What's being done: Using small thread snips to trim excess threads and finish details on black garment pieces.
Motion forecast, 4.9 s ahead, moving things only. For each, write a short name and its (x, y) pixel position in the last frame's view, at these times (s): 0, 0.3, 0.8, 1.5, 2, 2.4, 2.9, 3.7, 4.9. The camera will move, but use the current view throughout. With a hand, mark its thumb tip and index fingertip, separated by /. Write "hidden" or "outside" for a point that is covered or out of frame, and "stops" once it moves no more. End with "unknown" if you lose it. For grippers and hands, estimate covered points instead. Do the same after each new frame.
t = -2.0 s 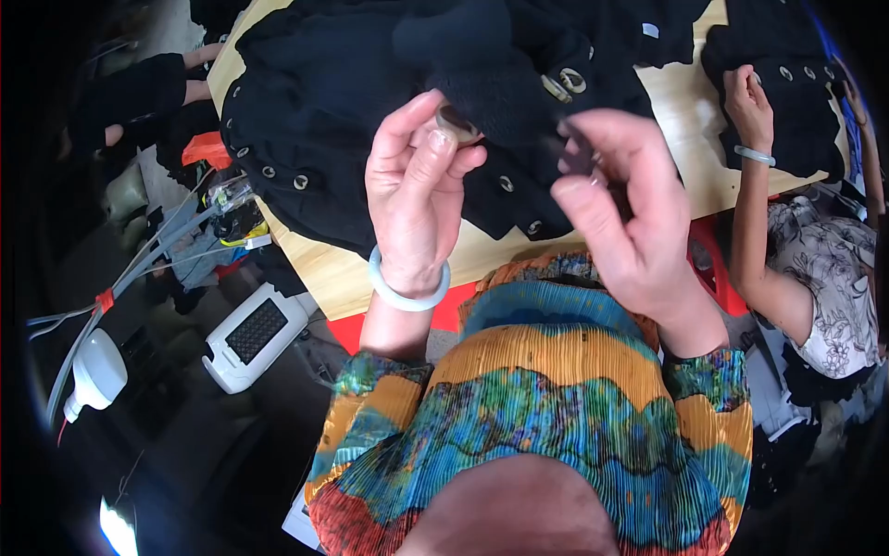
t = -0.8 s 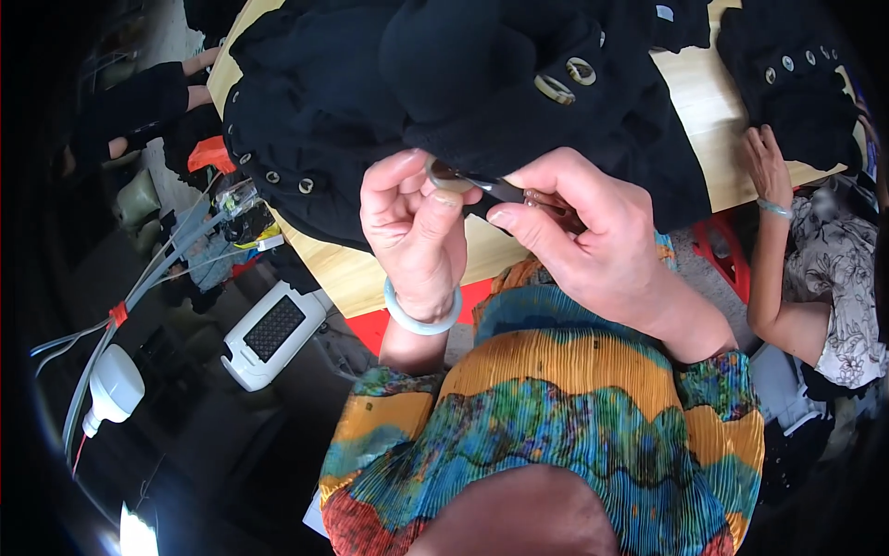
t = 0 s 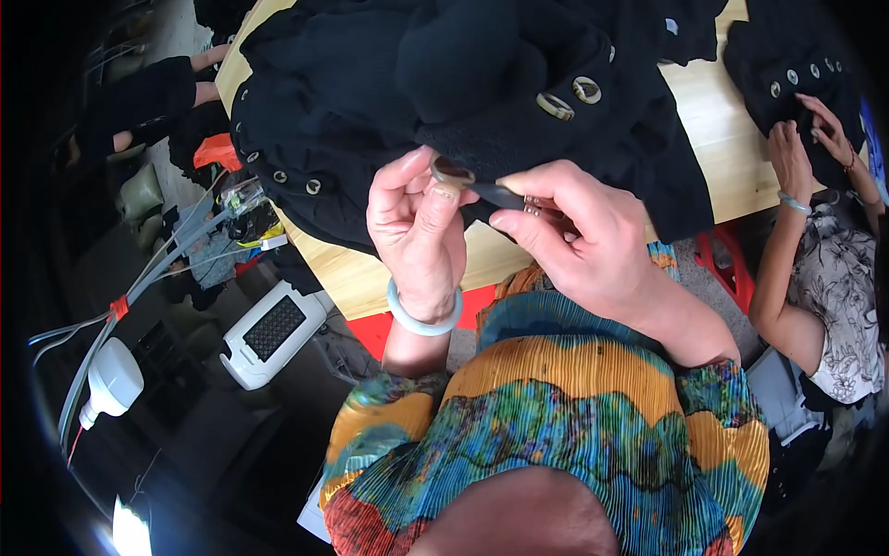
small thread snips: (525, 204) (519, 187) (525, 176) (515, 153) (506, 150) (539, 146) (613, 62) (583, 72) (579, 117)
black buttoned cardigan: (507, 86) (510, 83) (505, 72) (503, 65) (499, 66) (494, 68) (495, 62) (499, 52) (477, 76)
left hand: (441, 194)/(412, 149) (455, 188)/(419, 147) (446, 172)/(417, 135) (460, 153)/(424, 118) (454, 156)/(417, 119) (432, 155)/(410, 122) (375, 157)/(358, 131) (414, 120)/(400, 109) (501, 184)/(469, 143)
right hand: (509, 221)/(523, 196) (507, 204)/(526, 179) (502, 191)/(521, 158) (510, 169)/(528, 141) (498, 165)/(511, 142) (514, 165)/(531, 137) (597, 63)/(584, 51) (573, 92)/(573, 79) (525, 140)/(532, 123)

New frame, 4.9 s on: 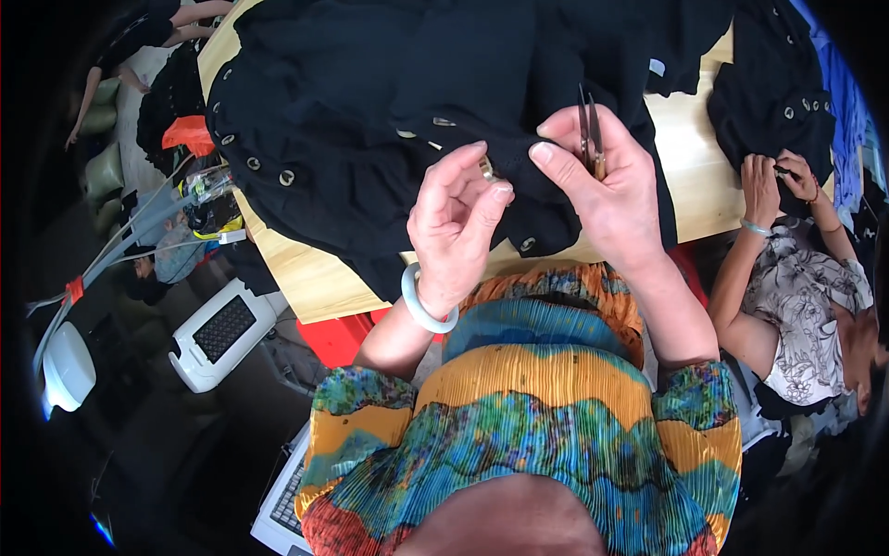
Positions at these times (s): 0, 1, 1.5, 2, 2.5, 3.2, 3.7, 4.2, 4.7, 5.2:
small thread snips: (592, 136) (565, 210) (551, 200) (589, 176) (567, 164) (579, 122) (600, 104) (617, 137) (597, 190) (583, 223)
black buttoned cardigan: (500, 83) (526, 100) (525, 101) (522, 92) (518, 94) (520, 96) (519, 93) (526, 91) (526, 87) (533, 87)
left hand: (504, 190)/(479, 147) (510, 204)/(467, 162) (517, 207)/(479, 170) (487, 184)/(453, 142) (496, 185)/(475, 146) (495, 160)/(492, 155) (514, 192)/(522, 134) (524, 204)/(528, 185) (537, 209)/(542, 180) (526, 169)/(528, 149)
right hand: (540, 150)/(546, 135) (549, 226)/(559, 186) (546, 215)/(561, 191) (564, 203)/(572, 146) (537, 178)/(539, 150) (553, 144)/(542, 147) (569, 125)/(556, 122) (577, 146)/(574, 121) (589, 185)/(566, 156) (578, 204)/(564, 180)

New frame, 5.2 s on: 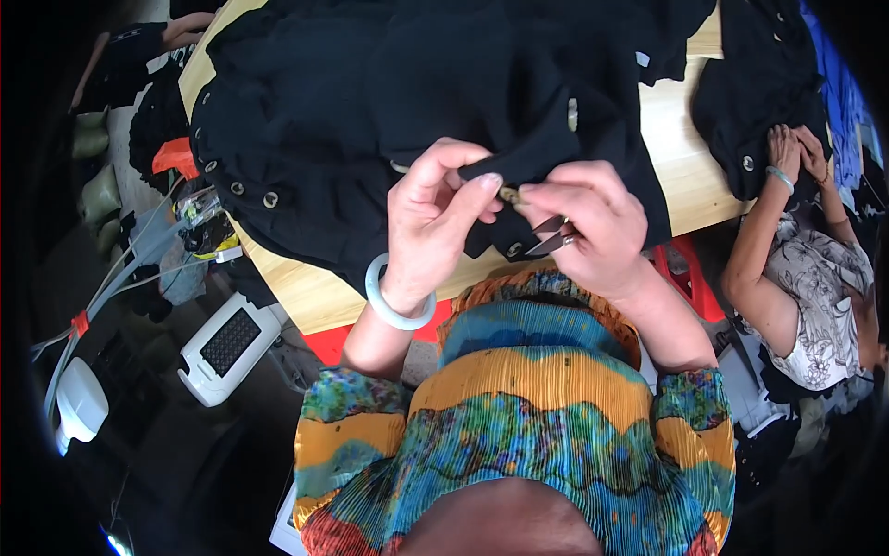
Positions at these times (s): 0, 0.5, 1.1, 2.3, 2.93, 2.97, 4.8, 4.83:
small thread snips: (558, 234) (574, 140) (611, 192) (609, 184) (730, 180) (746, 178) hidden hidden
black buttoned cardigan: (493, 90) (497, 82) (548, 60) (553, 126) (604, 231) (617, 257) outside outside
black buttoned cardigan: hidden (537, 250) (537, 250) (537, 250) (537, 250) (537, 250) (516, 147) (521, 142)
left hand: (493, 181)/(494, 159) (480, 225)/(466, 206) (456, 222)/(435, 207) (452, 200)/(443, 185) (430, 146)/(437, 124) (431, 122)/(438, 97) (392, 197)/(418, 184) (396, 193)/(422, 181)
right hand: (555, 211)/(533, 191) (563, 156)/(534, 116) (603, 184)/(613, 165) (586, 198)/(592, 170) (682, 180)/(692, 154) (714, 175)/(726, 147) unknown

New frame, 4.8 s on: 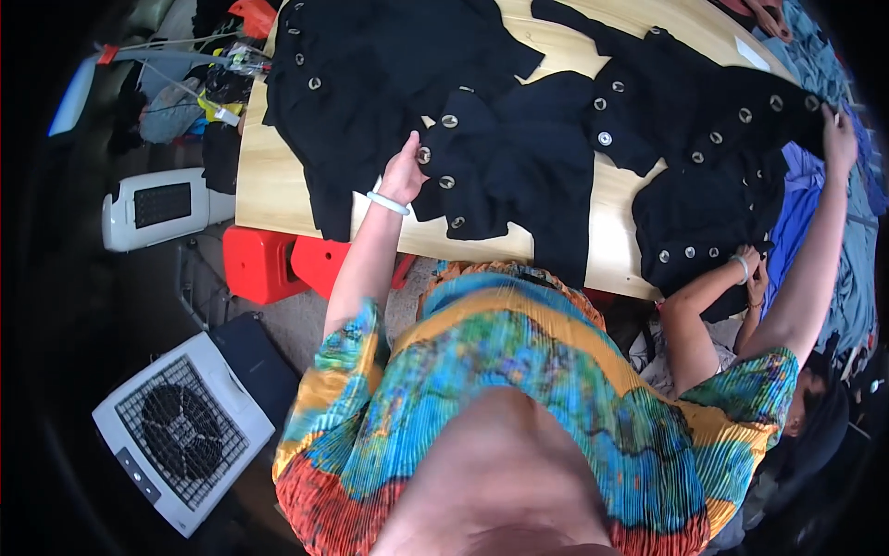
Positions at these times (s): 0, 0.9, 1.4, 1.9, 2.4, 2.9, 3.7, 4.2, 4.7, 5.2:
small thread snips: hidden (566, 174) (550, 181) (556, 149) (463, 59) (398, 81) (389, 99) (361, 113) (348, 147) (345, 137)
black buttoned cardigan: (514, 160) (512, 164) (510, 162) (500, 172) (343, 167) (322, 168) (342, 126) (355, 123) (355, 111) (377, 110)
left hand: (411, 136)/(432, 141) (441, 137)/(450, 142) (427, 147)/(462, 128) (429, 23)/(471, 18) (263, 57)/(330, 50) (269, 82)/(290, 75) (293, 92)/(320, 59) (282, 110)/(342, 65) (286, 102)/(322, 69) (291, 119)/(337, 87)
right hand: (818, 93)/(828, 97) (555, 176)/(559, 174) (516, 183)/(521, 157) (507, 167)/(516, 115) (388, 88)/(408, 59) (358, 104)/(372, 77) (369, 118)/(382, 76) (337, 140)/(350, 81) (339, 168)/(337, 114) (334, 154)/(346, 116)

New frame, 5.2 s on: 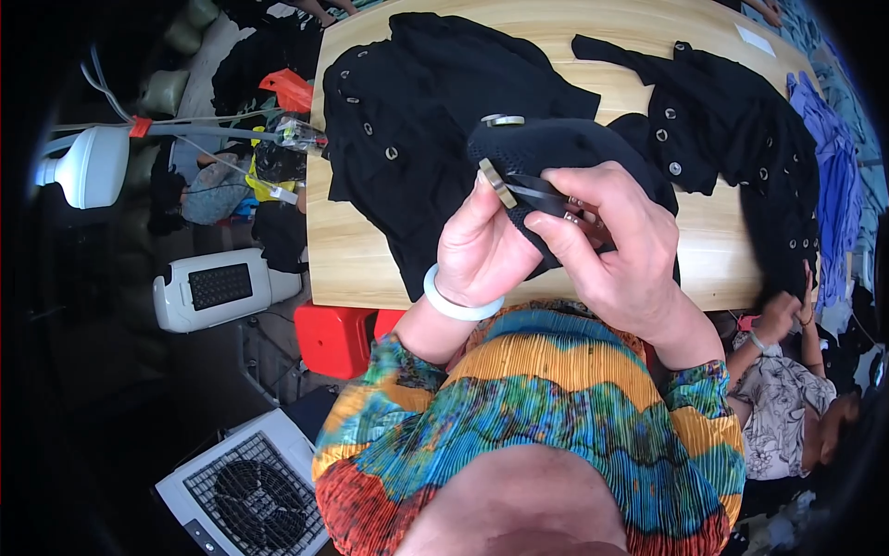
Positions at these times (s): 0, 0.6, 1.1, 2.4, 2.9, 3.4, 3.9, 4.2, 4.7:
small thread snips: (558, 206) (599, 166) (612, 146) (580, 190) (583, 189) (584, 185) (627, 173) (583, 186) (611, 170)
black buttoned cardigan: (569, 174) (541, 191) (554, 191) (591, 166) (596, 163) (599, 160) (582, 178) (582, 186) (580, 203)
left hand: (461, 183)/(519, 147) (453, 180)/(517, 134) (465, 119)/(519, 110) (494, 154)/(515, 127) (497, 159)/(518, 132) (504, 157)/(525, 137) (495, 150)/(529, 135) (517, 161)/(546, 148) (510, 178)/(550, 144)
right hand: (539, 224)/(561, 182) (565, 182)/(584, 145) (568, 160)/(578, 123) (569, 209)/(585, 173) (574, 206)/(589, 178) (575, 199)/(591, 173) (589, 175)/(604, 138) (564, 188)/(567, 161) (594, 168)/(591, 146)

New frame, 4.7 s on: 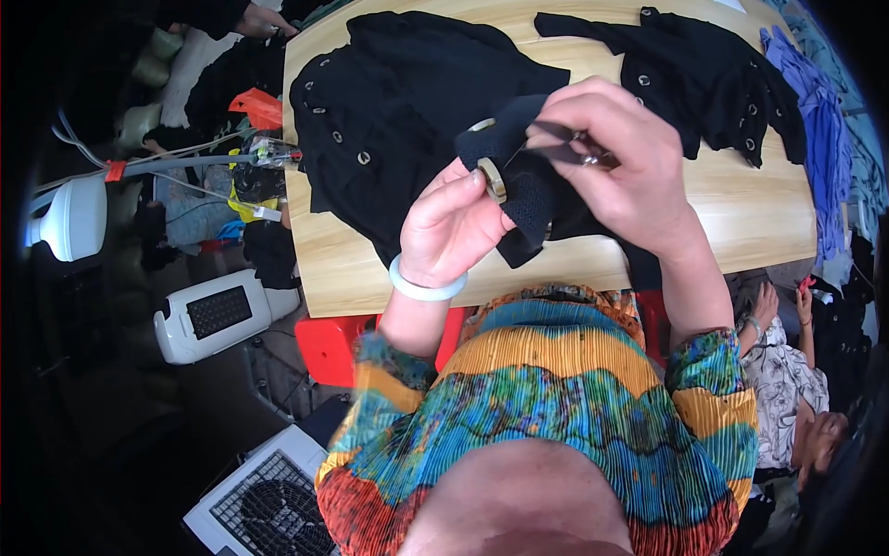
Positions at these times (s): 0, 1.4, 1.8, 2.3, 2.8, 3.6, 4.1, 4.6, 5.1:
small thread snips: (578, 147) (580, 202) (545, 214) (539, 206) (562, 186) (635, 137) (567, 218) (608, 145) (555, 186)
black buttoned cardigan: (549, 188) (556, 162) (550, 158) (550, 154) (549, 148) (544, 166) (504, 199) (535, 200) (500, 228)
left hand: (471, 171)/(511, 128) (453, 222)/(486, 141) (453, 216)/(477, 153) (458, 208)/(483, 151) (442, 197)/(480, 140) (437, 184)/(483, 136) (364, 177)/(401, 132) (449, 204)/(474, 174) (419, 254)/(483, 170)
right hand: (560, 148)/(552, 125) (548, 215)/(561, 188) (529, 229)/(540, 190) (524, 224)/(540, 190) (532, 202)/(553, 169) (591, 129)/(597, 125) (528, 237)/(527, 152) (546, 165)/(553, 134) (512, 202)/(513, 157)

